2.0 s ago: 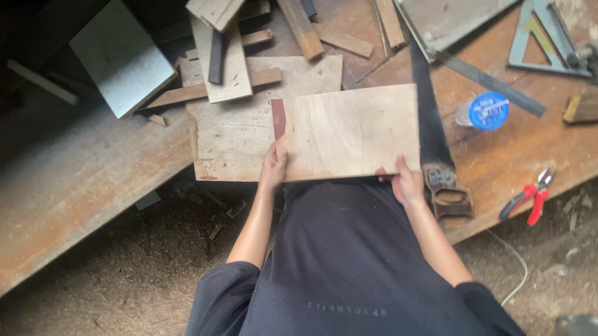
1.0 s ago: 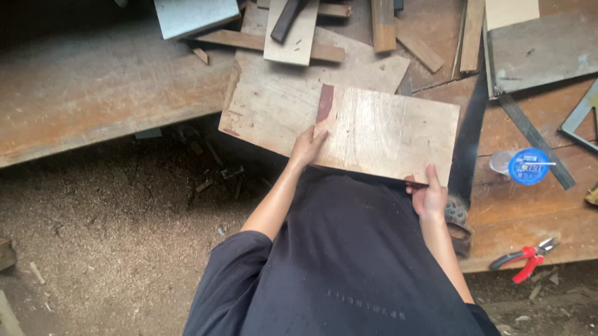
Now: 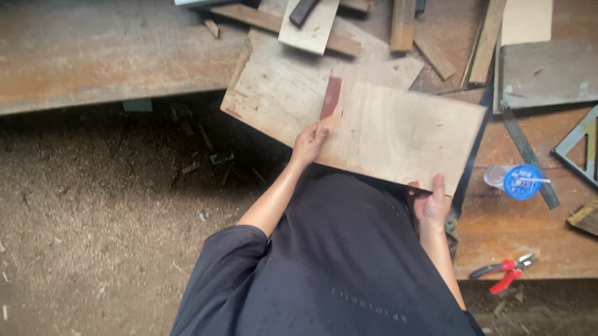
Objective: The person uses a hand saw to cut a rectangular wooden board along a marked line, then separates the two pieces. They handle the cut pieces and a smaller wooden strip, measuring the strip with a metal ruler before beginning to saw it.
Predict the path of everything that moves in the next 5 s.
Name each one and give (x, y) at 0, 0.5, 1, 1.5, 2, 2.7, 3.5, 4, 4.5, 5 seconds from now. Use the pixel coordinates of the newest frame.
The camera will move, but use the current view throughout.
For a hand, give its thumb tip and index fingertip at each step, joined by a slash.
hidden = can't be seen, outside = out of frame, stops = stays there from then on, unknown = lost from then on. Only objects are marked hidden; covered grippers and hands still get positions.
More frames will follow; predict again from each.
small plywood board with red corner: (398, 135) (385, 134) (380, 130) (379, 128) (379, 146) (387, 138) (388, 135) (424, 168) (426, 165) (437, 159)
large plywood board with rough edge: (301, 86) (301, 86) (301, 86) (301, 86) (301, 86) (312, 101) (285, 95) stops
left hand: (327, 129)/(327, 129) (324, 126)/(322, 124) (324, 131)/(314, 125) (310, 126)/(311, 124) (277, 133)/(281, 146) (294, 137)/(291, 126) (328, 164)/(327, 172) (359, 133)/(355, 133) (367, 142)/(368, 143) (325, 144)/(326, 146)
right hand: (441, 178)/(437, 167) (431, 167)/(419, 168) (425, 169)/(409, 171) (430, 164)/(410, 167) (430, 178)/(417, 166) (435, 175)/(426, 169) (427, 180)/(422, 171) (470, 219)/(463, 206) (467, 210)/(439, 210) (456, 205)/(440, 204)

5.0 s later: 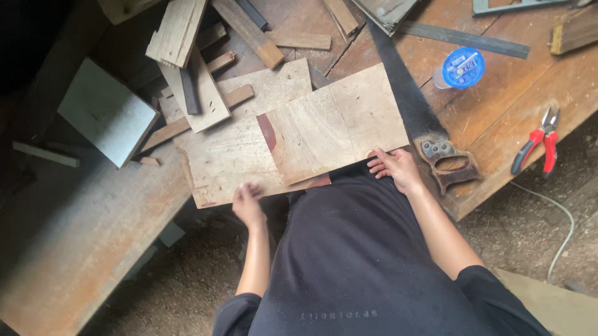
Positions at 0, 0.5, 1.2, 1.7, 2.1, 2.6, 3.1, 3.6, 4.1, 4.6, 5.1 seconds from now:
small plywood board with red corner: (335, 125) (322, 117) (278, 138) (154, 188) (87, 222) (86, 218) (80, 223) (131, 215) stops
large plywood board with rough edge: (243, 145) (254, 131) (238, 133) (313, 79) (313, 79) (313, 79) (313, 79) (311, 122) (280, 113) (285, 120) (244, 146)
left hand: (243, 185)/(250, 184) (245, 185)/(244, 177) (225, 188)/(225, 182) (174, 232)/(191, 212) (127, 260)/(144, 239) (143, 251)/(154, 239) (141, 255)/(153, 245) (199, 203)/(219, 191) (186, 194)/(204, 187) (191, 207)/(193, 198) (176, 241)/(176, 230)
right hand: (379, 150)/(372, 158) (374, 134)/(372, 136) (345, 132)/(344, 130) (219, 163)/(223, 154) (152, 178)/(162, 172) (130, 203)/(138, 184) (240, 125)/(244, 120) (318, 127)/(317, 128) (323, 113)/(317, 114) (341, 122)/(333, 110) (306, 124)/(294, 115)

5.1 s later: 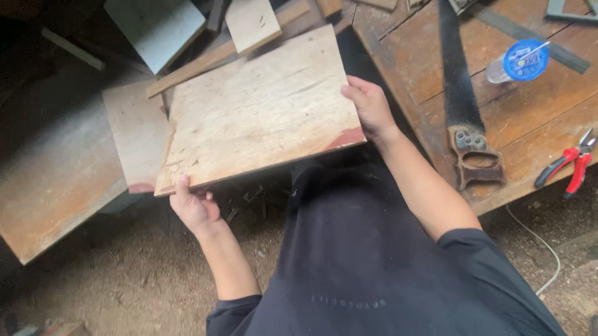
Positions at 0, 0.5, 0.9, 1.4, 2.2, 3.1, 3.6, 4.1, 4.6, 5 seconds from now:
large plywood board with rough edge: (263, 110) (309, 115) (365, 133) (365, 132) (336, 95) (352, 94) (351, 91) (333, 93) (338, 89) (342, 83)
left hand: (185, 172)/(187, 162) (225, 171)/(221, 162) (280, 180)/(281, 171) (281, 192)/(283, 186) (272, 160)/(272, 152) (262, 147)/(273, 145) (262, 145)/(272, 145) (249, 139)/(251, 138) (244, 143)/(248, 140) (256, 133)/(244, 126)
right hand: (344, 89)/(333, 78) (396, 111)/(387, 98) (459, 149)/(448, 129) (457, 140)/(446, 122) (413, 106)/(409, 88) (415, 118)/(437, 103) (405, 133)/(426, 117) (401, 130)/(403, 125) (398, 127)/(399, 121) (403, 121)/(400, 117)

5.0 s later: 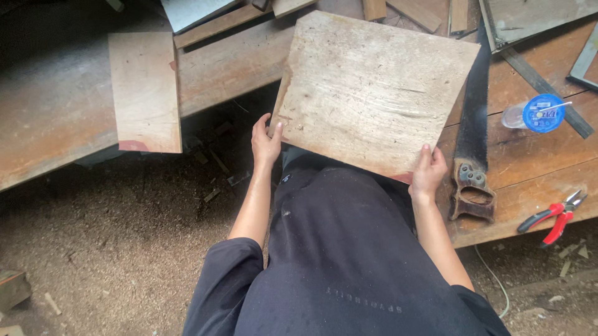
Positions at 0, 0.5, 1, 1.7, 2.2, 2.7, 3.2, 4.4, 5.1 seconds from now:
large plywood board with rough edge: (372, 94) (390, 102) (314, 49) (233, 73) (215, 85) (180, 90) stops
white laminated board: (196, 9) (196, 9) (196, 9) (196, 9) (196, 9) (196, 9) (196, 9) (196, 9) outside
wooden frame of slats nailed to a plank: (290, 6) (290, 6) (290, 6) (290, 6) (290, 6) (290, 6) (290, 6) outside outside
left hand: (279, 124)/(268, 115) (281, 124)/(283, 140) (236, 118)/(239, 123) (208, 149)/(226, 155) (209, 164)/(226, 164) (223, 87)/(199, 82) (252, 49)/(244, 31) (235, 30)/(215, 19) (238, 21)/(229, 17)
right hand: (426, 146)/(423, 142) (459, 154)/(461, 149) (399, 64)/(402, 55) (276, 5)/outside (251, 11)/outside (272, 20)/(267, 1) (279, 14)/outside (283, 12)/outside (306, 37)/(296, 19)

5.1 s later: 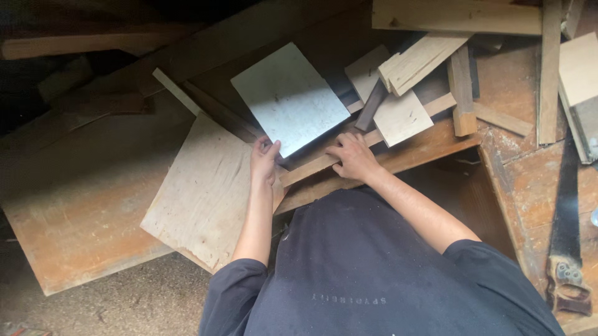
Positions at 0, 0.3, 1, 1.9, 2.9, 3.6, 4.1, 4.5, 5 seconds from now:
white laminated board: (290, 99) (294, 96) (312, 98) (401, 123) (355, 127) (320, 127) (303, 119) (262, 78) (263, 65)
wooden frame of slats nailed to a plank: (389, 97) (395, 102) (401, 84) (401, 84) (401, 84) (401, 84) (401, 84) (401, 84) (377, 98)
left hand: (278, 142)/(269, 137) (279, 138)/(270, 130) (277, 144)/(273, 132) (334, 143)/(334, 131) (298, 130)/(292, 111) (233, 142)/(260, 109) (258, 134)/(246, 121) (228, 110)/(208, 106) (234, 100)/(225, 91)
right hand: (335, 164)/(328, 149) (342, 167)/(336, 152) (367, 163)/(369, 157) (417, 163)/(420, 147) (432, 128)/(390, 123) (394, 126)/(369, 109) (351, 139)/(347, 108) (335, 144)/(337, 121) (317, 154)/(317, 137)

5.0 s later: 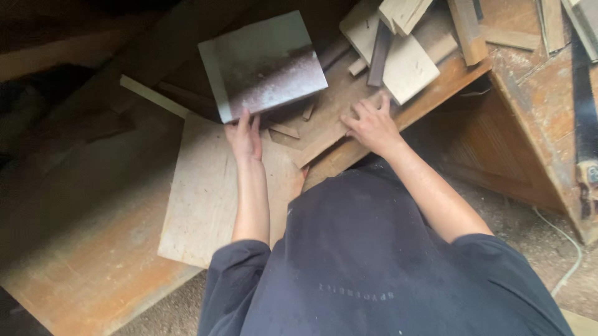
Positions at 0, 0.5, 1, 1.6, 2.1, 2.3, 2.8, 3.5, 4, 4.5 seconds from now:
white laminated board: (263, 65) (261, 77) (255, 91) stops
wooden frame of slats nailed to a plank: (391, 54) (398, 107) (406, 129) (426, 142) (444, 142) (459, 150) (503, 133) (488, 108) (434, 78) (373, 91)
left hand: (246, 112)/(234, 106) (238, 127)/(232, 120) (273, 167)/(278, 150) (307, 205)/(308, 178) (336, 186)/(335, 166) (348, 187)/(348, 168) (427, 166)/(433, 148) (414, 115)/(426, 92) (359, 113)/(359, 92) (313, 118)/(312, 95)
right hand: (347, 137)/(342, 120) (339, 177)/(335, 158) (330, 194)/(328, 172) (341, 198)/(342, 176) (365, 183)/(368, 169) (379, 187)/(381, 172) (430, 174)/(425, 173) (438, 164)/(433, 167) (448, 165)/(442, 159) (525, 47)/(569, 17)

